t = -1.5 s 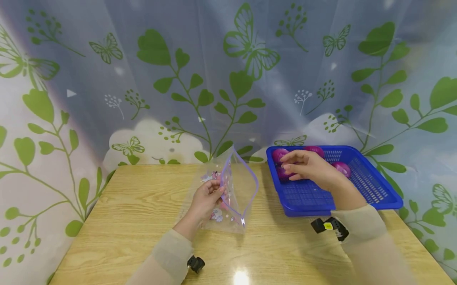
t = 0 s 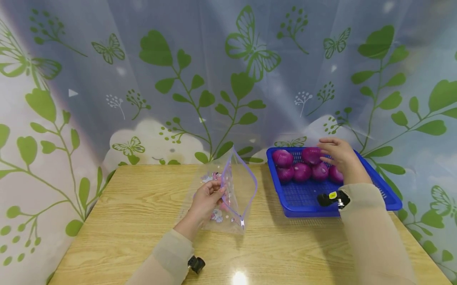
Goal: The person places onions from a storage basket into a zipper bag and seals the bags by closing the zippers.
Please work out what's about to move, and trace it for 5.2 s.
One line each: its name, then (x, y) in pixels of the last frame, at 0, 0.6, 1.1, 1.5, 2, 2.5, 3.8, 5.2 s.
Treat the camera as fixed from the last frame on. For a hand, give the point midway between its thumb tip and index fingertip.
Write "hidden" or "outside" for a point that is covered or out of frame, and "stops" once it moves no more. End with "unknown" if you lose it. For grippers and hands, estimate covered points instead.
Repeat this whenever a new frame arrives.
red onion: (311, 156) (311, 156) (311, 156) (311, 156) (312, 155) (314, 154) (317, 141) (287, 147)
right hand: (312, 142) (312, 148) (308, 150) (307, 151) (305, 152) (305, 151) (309, 139) (280, 144)

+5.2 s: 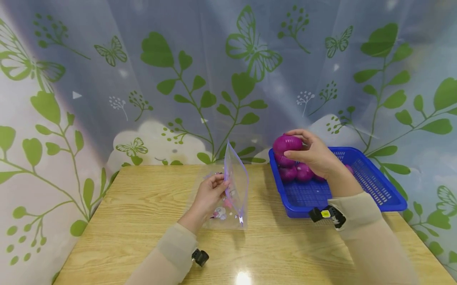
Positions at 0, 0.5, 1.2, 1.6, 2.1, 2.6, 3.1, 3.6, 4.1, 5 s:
red onion: (288, 148) (276, 147) (258, 152) (249, 154) (242, 159) (242, 165) (248, 169) (250, 169) hidden hidden
right hand: (282, 144) (272, 146) (254, 152) (246, 153) (238, 158) (238, 165) (242, 170) (245, 169) (248, 164) (255, 163)

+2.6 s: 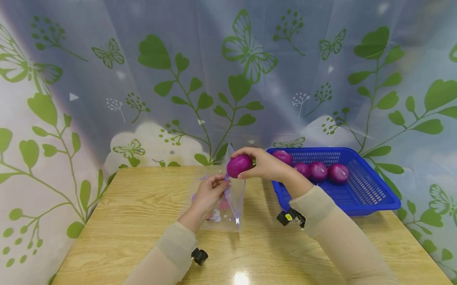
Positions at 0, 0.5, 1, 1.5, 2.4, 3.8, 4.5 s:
right hand: (235, 166) (239, 170) (242, 169) (245, 165) (252, 164) (275, 154) (293, 145)

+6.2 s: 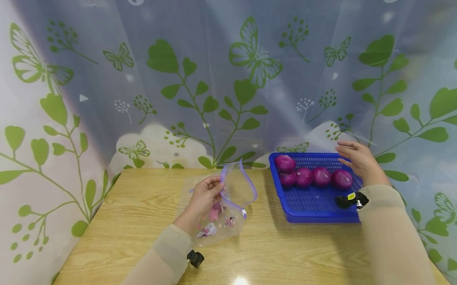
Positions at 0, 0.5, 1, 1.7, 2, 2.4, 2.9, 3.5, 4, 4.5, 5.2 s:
red onion: (342, 180) (342, 180) (342, 180) (342, 180) (341, 182) (341, 184) (342, 185) (345, 178) (346, 166) (343, 155) (334, 147)
right hand: (330, 144) (332, 153) (333, 162) (331, 170) (330, 175) (331, 180) (332, 180) (332, 174) (333, 163) (331, 153) (325, 143)

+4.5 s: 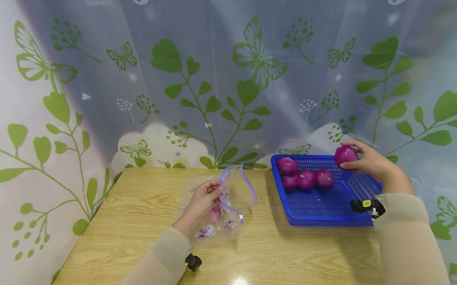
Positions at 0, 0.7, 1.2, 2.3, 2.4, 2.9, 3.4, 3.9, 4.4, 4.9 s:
red onion: (346, 158) (337, 149) (322, 152) (270, 164) (267, 165) (259, 169) (253, 174) (247, 178) (238, 202) (228, 203)
right hand: (333, 155) (328, 145) (313, 148) (265, 163) (262, 164) (254, 168) (248, 171) (243, 175) (243, 174) (249, 170)

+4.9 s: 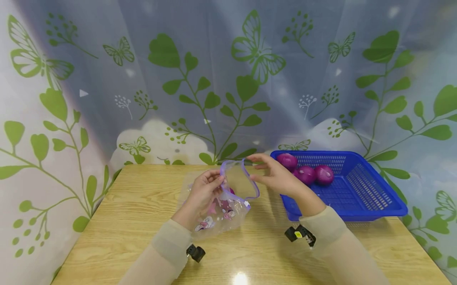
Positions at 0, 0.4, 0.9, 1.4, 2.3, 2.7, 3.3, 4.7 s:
right hand: (248, 166) (252, 164) (257, 164) (264, 164) (279, 158) (285, 151) (295, 144) (310, 150)

